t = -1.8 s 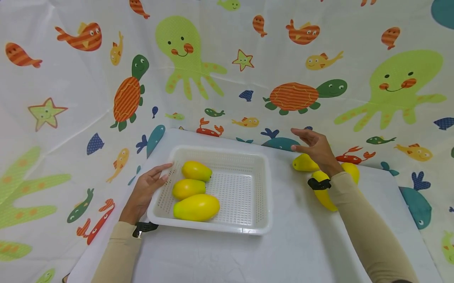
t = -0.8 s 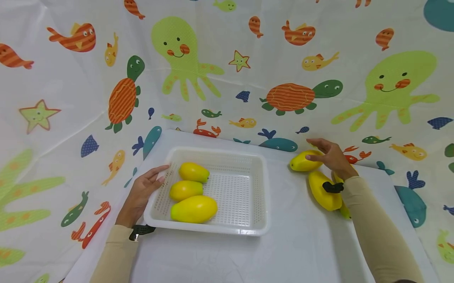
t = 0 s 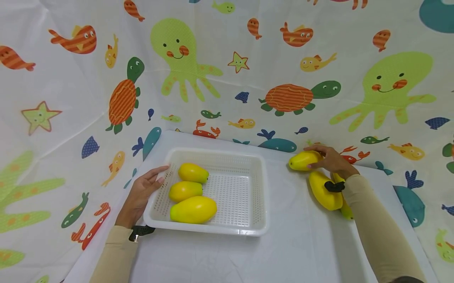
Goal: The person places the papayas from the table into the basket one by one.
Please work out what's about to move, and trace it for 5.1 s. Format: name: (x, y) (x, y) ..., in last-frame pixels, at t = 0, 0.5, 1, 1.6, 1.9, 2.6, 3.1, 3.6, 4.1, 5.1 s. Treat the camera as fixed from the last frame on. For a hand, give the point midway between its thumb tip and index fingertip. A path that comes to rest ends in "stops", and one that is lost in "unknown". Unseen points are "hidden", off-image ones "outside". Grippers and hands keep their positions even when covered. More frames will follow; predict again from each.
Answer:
medium elongated yellow papaya: (305, 160) (300, 163) (300, 162) (303, 154) (300, 151) (287, 149) (272, 152) (254, 157) (239, 163) (219, 180)
right hand: (302, 159) (297, 161) (297, 161) (300, 153) (297, 150) (283, 148) (269, 152) (251, 157) (235, 164) (216, 179)

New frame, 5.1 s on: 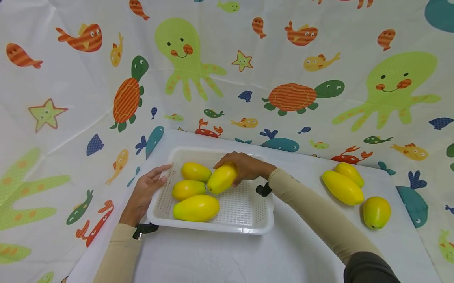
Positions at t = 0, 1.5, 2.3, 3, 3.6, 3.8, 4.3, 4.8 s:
right hand: (219, 178) (215, 180) (225, 170) (265, 152) (304, 154) (313, 155) (326, 162) (331, 171)

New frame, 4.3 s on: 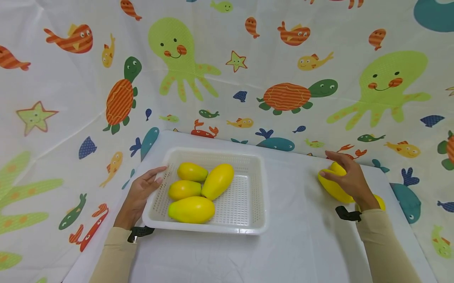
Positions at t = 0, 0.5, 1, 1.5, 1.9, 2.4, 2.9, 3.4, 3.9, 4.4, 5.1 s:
large elongated yellow papaya: (336, 187) (336, 187) (338, 186) (330, 188) (320, 185) (307, 176) (291, 172) (264, 177) (243, 190) (234, 197) (232, 205)
right hand: (321, 161) (326, 170) (329, 177) (322, 182) (312, 179) (299, 171) (282, 168) (257, 175) (234, 188) (224, 199) (222, 206)

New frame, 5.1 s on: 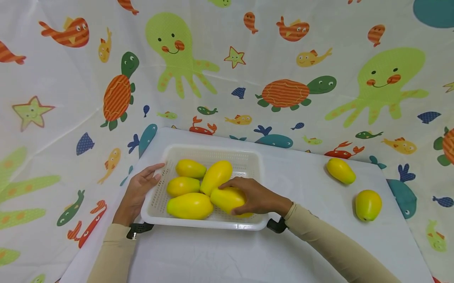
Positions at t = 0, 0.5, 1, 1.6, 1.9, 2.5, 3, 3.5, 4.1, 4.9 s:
small oval yellow papaya: (341, 171) (341, 171) (341, 171) (341, 171) (341, 171) (341, 171) (341, 171) (341, 171) (341, 170) (327, 172)
right hand: (221, 202) (220, 202) (220, 204) (219, 203) (225, 194) (271, 153) (308, 141) (326, 144) (333, 160) (321, 168)

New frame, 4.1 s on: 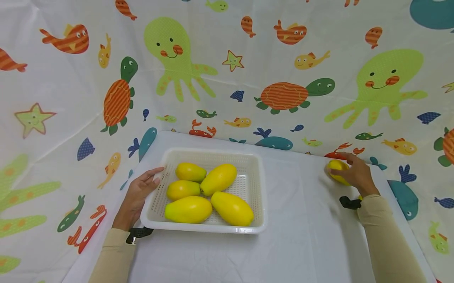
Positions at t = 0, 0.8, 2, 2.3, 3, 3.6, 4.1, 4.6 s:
small oval yellow papaya: (340, 171) (326, 174) (296, 159) (288, 158) (269, 165) (250, 172) (239, 180) (237, 183)
right hand: (333, 161) (321, 169) (289, 156) (281, 156) (262, 163) (241, 172) (231, 181) (228, 186)

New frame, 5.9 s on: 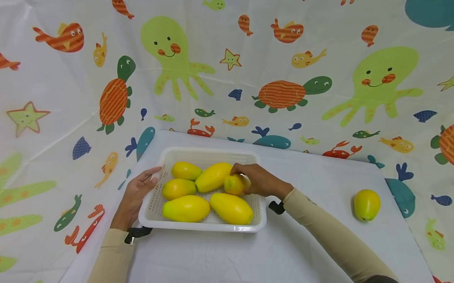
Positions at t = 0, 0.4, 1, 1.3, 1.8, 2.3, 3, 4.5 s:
plump yellow-green papaya: (367, 204) (367, 204) (367, 204) (367, 204) (367, 204) (367, 204) (367, 204) (333, 189)
right hand: (231, 186) (232, 185) (257, 166) (282, 161) (323, 159) (353, 167) (365, 184) (329, 182)

